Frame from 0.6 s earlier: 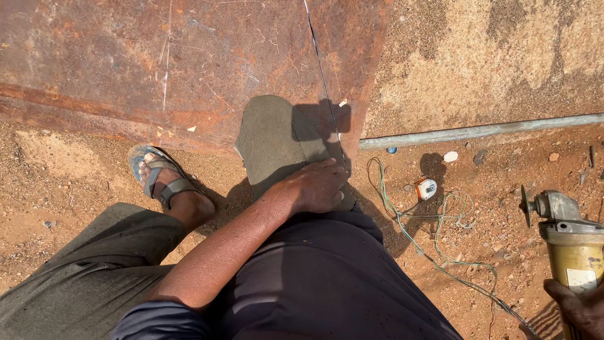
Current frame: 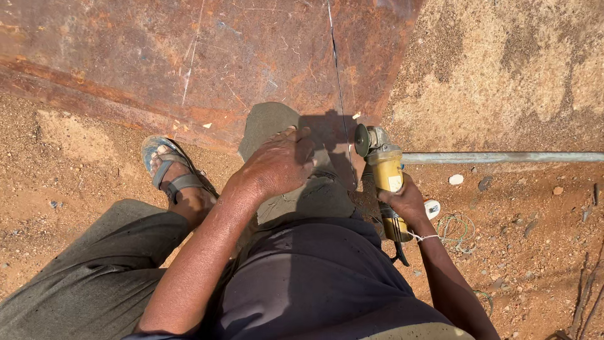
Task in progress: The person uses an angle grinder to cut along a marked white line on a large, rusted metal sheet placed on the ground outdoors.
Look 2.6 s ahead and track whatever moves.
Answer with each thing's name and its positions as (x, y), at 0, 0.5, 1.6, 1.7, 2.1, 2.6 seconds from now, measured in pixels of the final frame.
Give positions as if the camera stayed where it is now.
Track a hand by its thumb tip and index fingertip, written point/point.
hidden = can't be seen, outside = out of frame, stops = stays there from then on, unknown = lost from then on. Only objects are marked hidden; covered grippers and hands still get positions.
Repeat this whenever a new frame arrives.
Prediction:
yellow angle grinder: (388, 177) (378, 167) (382, 189) (383, 190) (388, 205) (438, 270)
right hand: (378, 194)/(391, 175) (370, 184)/(385, 164) (373, 207)/(389, 191) (372, 208)/(389, 193) (380, 222)/(397, 205) (427, 285)/(444, 270)

